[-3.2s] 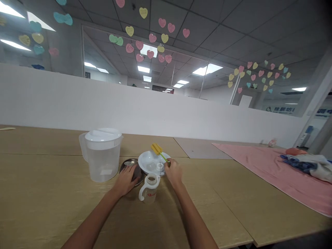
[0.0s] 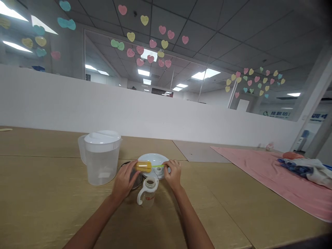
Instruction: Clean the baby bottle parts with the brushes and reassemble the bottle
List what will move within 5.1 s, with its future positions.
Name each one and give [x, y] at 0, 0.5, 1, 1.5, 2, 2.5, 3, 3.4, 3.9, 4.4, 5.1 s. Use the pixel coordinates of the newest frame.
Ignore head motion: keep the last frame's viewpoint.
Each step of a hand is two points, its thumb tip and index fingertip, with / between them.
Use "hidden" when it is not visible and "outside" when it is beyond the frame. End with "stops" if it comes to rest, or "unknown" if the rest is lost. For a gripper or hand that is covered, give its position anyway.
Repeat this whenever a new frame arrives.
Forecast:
yellow sponge brush with green handle: [151, 167] [149, 168] [150, 162] [151, 159] [155, 156] [157, 156] [160, 155] [165, 162] [168, 163] [168, 167] [156, 165]
clear dome bottle cap: [140, 167] [136, 170] [134, 166] [130, 168] [131, 171] [133, 173] [132, 174] hidden hidden hidden hidden
white bottle collar ring: [159, 170] [159, 170] [159, 170] [159, 170] [159, 170] [159, 170] [159, 170] [159, 170] [159, 170] [155, 165] [144, 164]
left hand: [138, 171]/[138, 162] [133, 168]/[134, 166] [135, 170]/[134, 161] [134, 168]/[130, 160] [132, 171]/[133, 165] [132, 174]/[135, 167] [133, 175]/[135, 174] [134, 176]/[136, 174] [135, 174]/[136, 170] stops
right hand: [166, 165]/[162, 166] [165, 167]/[162, 166] [167, 164]/[164, 162] [168, 163]/[167, 160] [170, 162]/[169, 158] [171, 162]/[169, 160] [174, 162]/[171, 161] [175, 164]/[173, 163] [176, 163]/[175, 164] [175, 164]/[173, 165] [168, 166]/[163, 165]

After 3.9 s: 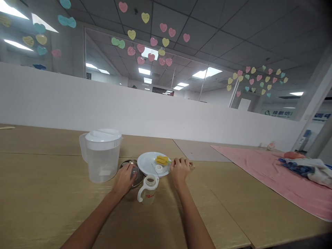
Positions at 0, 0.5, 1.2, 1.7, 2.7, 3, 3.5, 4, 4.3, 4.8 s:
yellow sponge brush with green handle: [168, 162] [168, 165] [156, 164] [155, 163] [157, 168] [156, 167] [155, 167] [162, 158] [164, 159] [152, 161]
white bottle collar ring: [159, 168] [155, 164] [145, 162] [143, 161] [143, 164] [142, 164] [143, 163] [141, 158] stops
left hand: [136, 172]/[136, 168] [136, 170]/[136, 168] [136, 171]/[137, 169] [136, 170]/[137, 166] [137, 171]/[138, 168] [140, 172]/[141, 164] [142, 175]/[144, 166] [143, 175]/[144, 161] [143, 174]/[144, 160] [143, 173]/[143, 158]
right hand: [176, 161]/[175, 163] [175, 162]/[173, 163] [168, 164]/[164, 163] [169, 164]/[164, 164] [170, 167]/[166, 167] [168, 167]/[164, 167] [167, 166]/[163, 166] [173, 163]/[169, 160] [174, 163]/[170, 161] [165, 163]/[162, 161]

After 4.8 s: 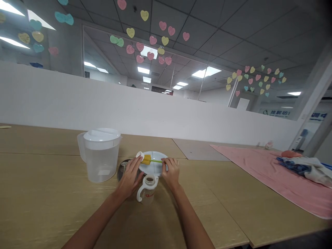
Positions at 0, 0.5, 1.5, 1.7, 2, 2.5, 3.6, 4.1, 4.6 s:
white bottle collar ring: [140, 156] [134, 158] [126, 160] stops
left hand: [143, 172]/[143, 158] [137, 167]/[140, 160] [129, 163]/[128, 157] [130, 166]/[129, 157] [130, 164]/[128, 157] [130, 165]/[129, 157] [129, 164]/[128, 159] [128, 165]/[126, 168] [128, 165]/[127, 163]

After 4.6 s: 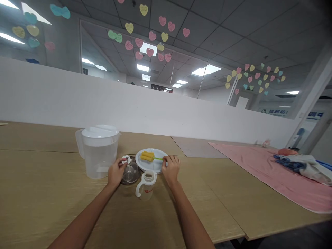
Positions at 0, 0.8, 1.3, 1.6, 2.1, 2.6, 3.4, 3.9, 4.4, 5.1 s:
yellow sponge brush with green handle: [154, 158] [154, 159] [153, 159] [153, 160] [153, 160] [153, 162] [153, 161] [153, 161] [154, 158] [157, 149]
clear baby bottle with white handle: [147, 185] [147, 185] [147, 185] [147, 185] [147, 185] [147, 185] [147, 185] [147, 185] [147, 185] [155, 188]
white bottle collar ring: [126, 160] [129, 164] [133, 168] [130, 164] stops
left hand: [126, 162]/[126, 160] [127, 165]/[127, 158] [128, 168]/[133, 163] [128, 165]/[128, 161] [125, 161]/[128, 161] [128, 166]/[130, 160] [130, 166]/[130, 161] [131, 165]/[129, 160] [130, 162]/[133, 158] [151, 183]/[154, 169]

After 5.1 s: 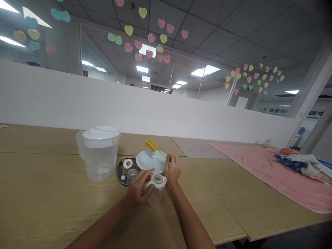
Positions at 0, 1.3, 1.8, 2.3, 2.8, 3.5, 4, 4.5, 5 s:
yellow sponge brush with green handle: [157, 150] [152, 164] [150, 166] [180, 157] [172, 165] [173, 163] [172, 160] stops
clear baby bottle with white handle: [156, 189] [126, 164] [135, 164] [123, 161] [145, 177] [153, 187] [155, 187] stops
left hand: [152, 184]/[154, 170] [128, 170]/[140, 160] [134, 170]/[147, 164] [130, 164]/[140, 157] [152, 182]/[150, 166] [154, 189]/[153, 171] [131, 165]/[131, 166] [133, 166]/[130, 171] [134, 168]/[128, 173]
right hand: [169, 158]/[167, 156] [166, 162]/[166, 166] [158, 165]/[158, 166] [191, 165]/[188, 165] [181, 169]/[180, 170] [179, 167]/[178, 168] [177, 164]/[176, 163] [177, 161]/[175, 160] [174, 161]/[172, 161]

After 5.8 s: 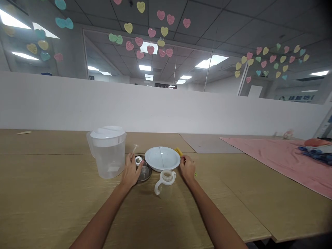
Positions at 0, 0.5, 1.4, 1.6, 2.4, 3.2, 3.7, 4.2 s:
clear silicone nipple: [135, 149] [135, 156] hidden hidden [135, 145] [154, 152] [159, 165] [155, 164]
thin wire straw brush: [161, 157] [161, 157] [161, 157] [161, 157] [161, 157] [160, 155] [161, 157] [219, 108]
left hand: [142, 161]/[137, 153] [140, 163]/[140, 161] [140, 162]/[137, 158] [140, 162]/[137, 158] [141, 159]/[137, 149] [153, 157]/[154, 156] [157, 166]/[158, 168] [155, 166]/[157, 168]
right hand: [183, 159]/[181, 158] [183, 159]/[180, 159] [183, 159]/[180, 159] [183, 159]/[180, 159] [185, 156]/[182, 154] [160, 162]/[155, 158] [163, 156]/[160, 156] [192, 119]/[186, 115]

